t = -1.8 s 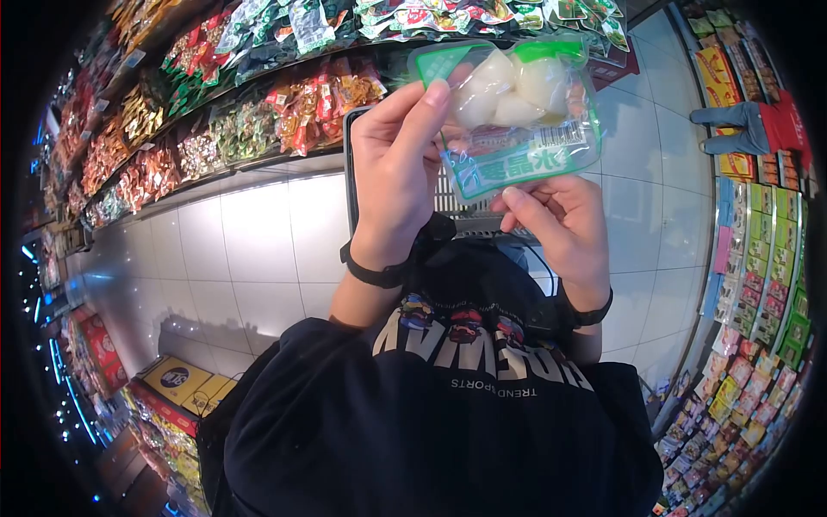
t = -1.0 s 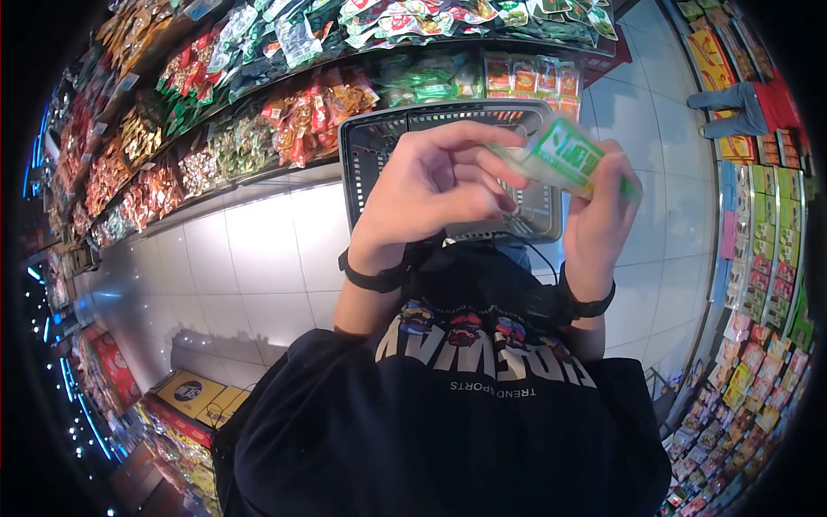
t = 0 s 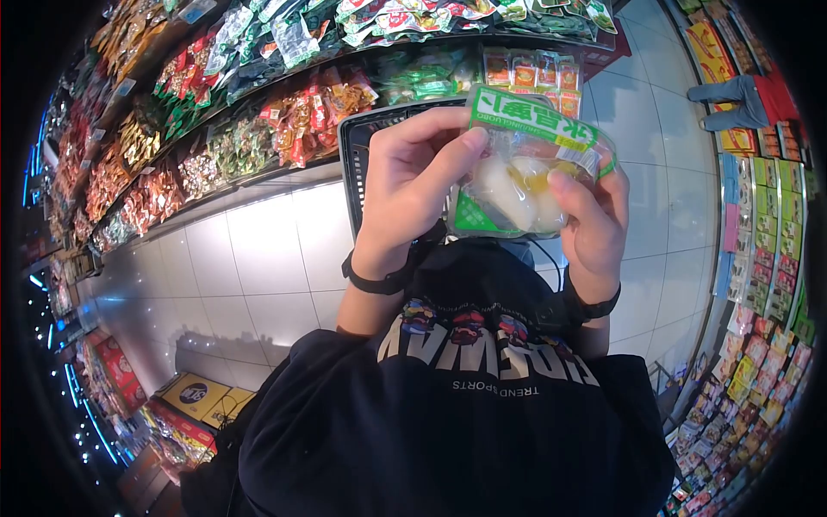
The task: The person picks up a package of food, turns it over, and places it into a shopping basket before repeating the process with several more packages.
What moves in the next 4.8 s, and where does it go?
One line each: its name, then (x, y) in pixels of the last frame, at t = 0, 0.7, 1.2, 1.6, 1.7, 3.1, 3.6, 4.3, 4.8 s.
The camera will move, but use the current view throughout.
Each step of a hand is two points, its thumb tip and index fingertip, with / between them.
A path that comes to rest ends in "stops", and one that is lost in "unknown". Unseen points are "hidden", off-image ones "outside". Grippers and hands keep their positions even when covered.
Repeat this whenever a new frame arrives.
clear green-edged radish packet with yellow pepper: (527, 164) (527, 160) (523, 152) (535, 146) (537, 145) (527, 154) (527, 133) (504, 149) (499, 164)
left hand: (475, 137)/(486, 118) (469, 131)/(480, 113) (468, 123)/(472, 93) (467, 121)/(480, 99) (466, 119)/(482, 100) (479, 137)/(475, 95) (482, 121)/(474, 82) (448, 96)/(457, 69) (434, 103)/(455, 82)
right hand: (559, 178)/(555, 133) (550, 177)/(557, 104) (597, 146)/(556, 116) (616, 153)/(566, 117) (619, 156)/(570, 116) (538, 188)/(538, 150) (588, 167)/(569, 145) (557, 213)/(544, 213) (550, 230)/(537, 222)

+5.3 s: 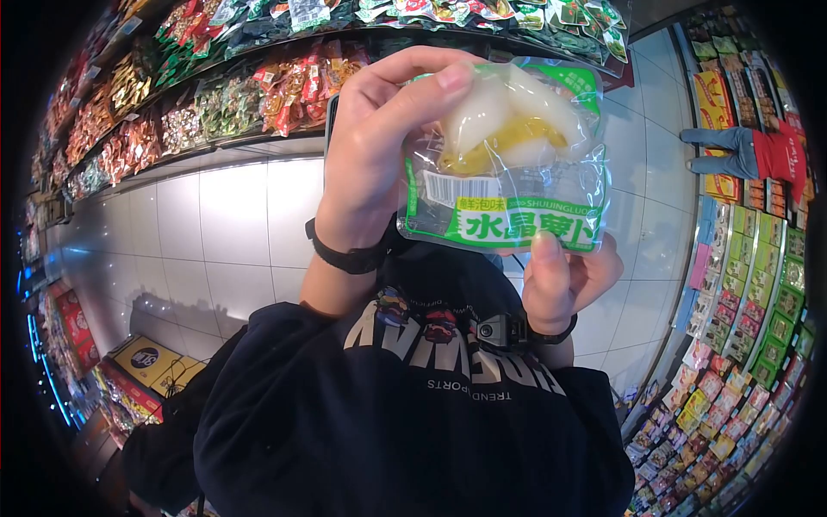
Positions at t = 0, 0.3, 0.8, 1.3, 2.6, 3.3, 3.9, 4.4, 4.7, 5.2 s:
clear green-edged radish packet with yellow pepper: (507, 153) (507, 153) (502, 154) (515, 134) (516, 217) (556, 203) (753, 130) hidden hidden hidden
right hand: (537, 231)/(530, 220) (537, 229)/(532, 216) (538, 228)/(528, 223) (544, 222)/(534, 206) (603, 190)/(604, 152) (530, 203)/(555, 51) (770, 190)/(767, 154) unknown

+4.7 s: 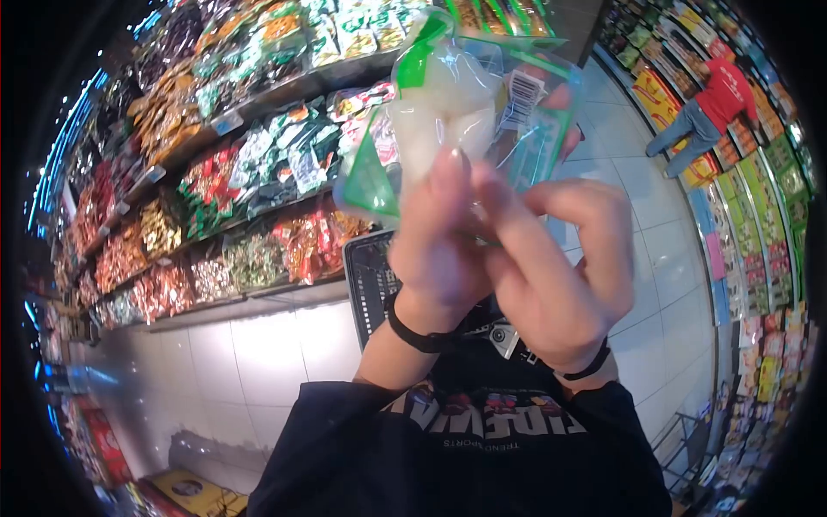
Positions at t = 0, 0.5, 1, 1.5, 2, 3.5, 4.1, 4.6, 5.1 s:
clear green-edged radish packet with yellow pepper: (455, 129) (440, 169) (443, 170) (560, 144) (594, 159) (593, 162) (534, 229) (541, 238) (549, 237)
left hand: (465, 174)/(482, 66) (373, 258)/(383, 74) (332, 237)/(399, 71) (384, 187)/(456, 90) (440, 183)/(481, 110) (523, 183)/(526, 135) (536, 216)/(538, 177) (527, 203)/(533, 184) (498, 193)/(526, 198)
right hand: (504, 218)/(504, 177) (498, 249)/(506, 240) (490, 252)/(501, 234) (567, 194)/(562, 165) (591, 241)/(594, 183) (585, 216)/(602, 160) (579, 187)/(569, 134) (583, 232)/(581, 175) (590, 232)/(588, 173)

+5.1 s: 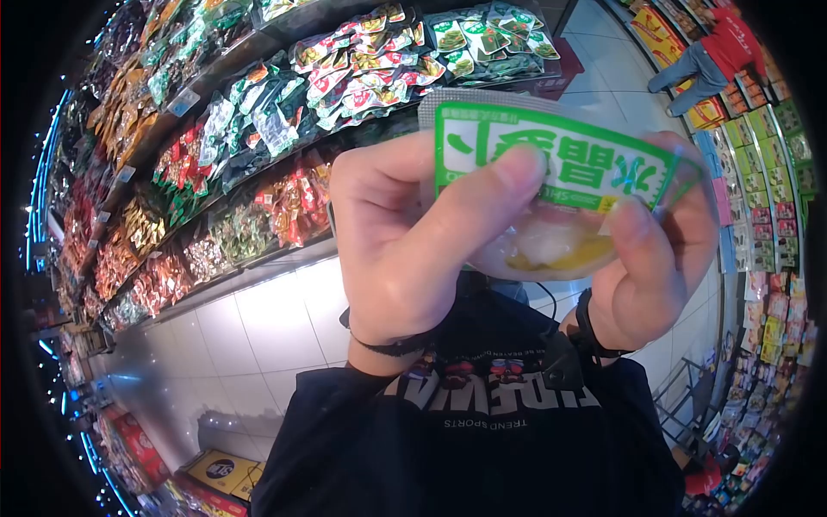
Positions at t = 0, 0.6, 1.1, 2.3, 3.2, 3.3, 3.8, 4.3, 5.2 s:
clear green-edged radish packet with yellow pepper: (556, 185) (553, 184) (548, 182) (517, 160) (416, 265) (409, 272) (409, 272) (409, 272) hidden
left hand: (482, 161)/(534, 166) (520, 162)/(542, 159) (504, 153)/(529, 143) (477, 127)/(494, 132) (365, 260)/(336, 259) (362, 259)/(344, 260) (353, 261)/(339, 256) (354, 259)/(341, 259) (372, 205)/(441, 185)
right hand: (636, 226)/(630, 123) (630, 222)/(628, 129) (615, 203)/(625, 117) (549, 153)/(562, 106) (456, 191)/(460, 180) (430, 155)/(434, 143) (392, 162)/(395, 152) (409, 135)/(412, 134) (479, 167)/(469, 149)

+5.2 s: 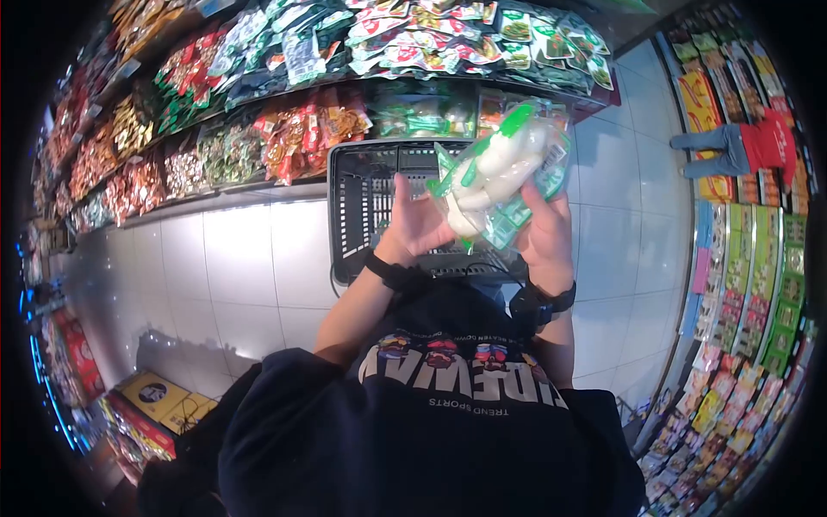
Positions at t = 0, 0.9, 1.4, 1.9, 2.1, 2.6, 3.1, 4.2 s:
clear green-edged radish packet: (523, 145) (537, 192) (581, 201) (528, 245) (519, 247) (504, 216) hidden hidden
clear green-edged radish packet: (463, 191) (434, 181) (412, 167) (371, 179) (375, 185) (345, 209) (396, 200) (387, 198)
clear green-edged radish packet: (488, 202) (468, 223) (455, 199) (388, 198) (389, 199) (338, 225) (441, 215) (481, 192)
left hand: (397, 172)/(471, 174) (454, 205)/(457, 164) (433, 190)/(432, 155) (338, 187)/(382, 162) (335, 185)/(386, 168) (352, 192)/(372, 201) (415, 205)/(413, 184) (417, 217)/(409, 201)
right hand: (528, 176)/(521, 152) (559, 199)/(554, 171) (606, 200)/(600, 185) (548, 211)/(548, 215) (545, 212)/(543, 216) (527, 213)/(524, 204) (487, 219)/(498, 190) (497, 225)/(513, 191)

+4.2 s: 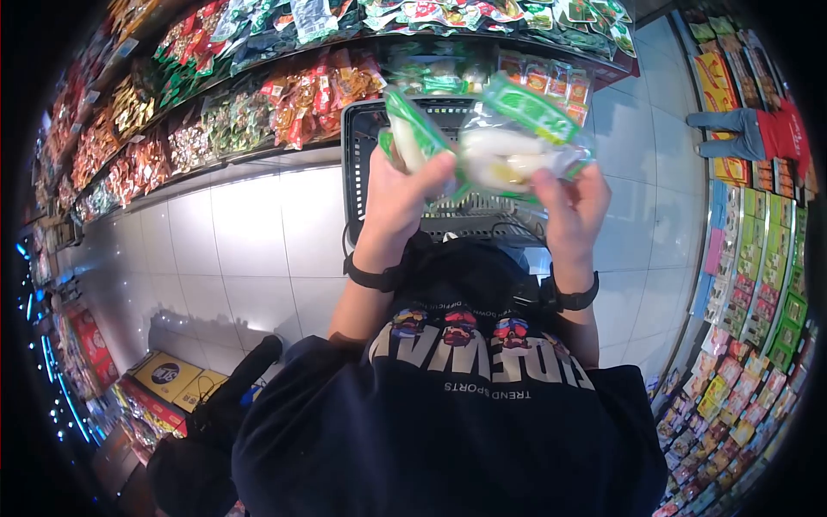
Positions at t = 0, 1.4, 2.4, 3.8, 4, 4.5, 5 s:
clear green-edged radish packet: (519, 140) (508, 135) (491, 138) (485, 184) (485, 183) (471, 164) (483, 190)
left hand: (451, 163)/(440, 147) (473, 174)/(480, 143) (440, 140)/(451, 139) (454, 145)/(469, 149) (453, 143)/(469, 152) (468, 155)/(488, 126) (448, 150)/(479, 160)
right hand: (538, 174)/(552, 140) (526, 155)/(523, 131) (524, 151)/(514, 137) (527, 152)/(520, 126) (527, 153)/(521, 129) (491, 197)/(506, 155) (548, 158)/(540, 141)

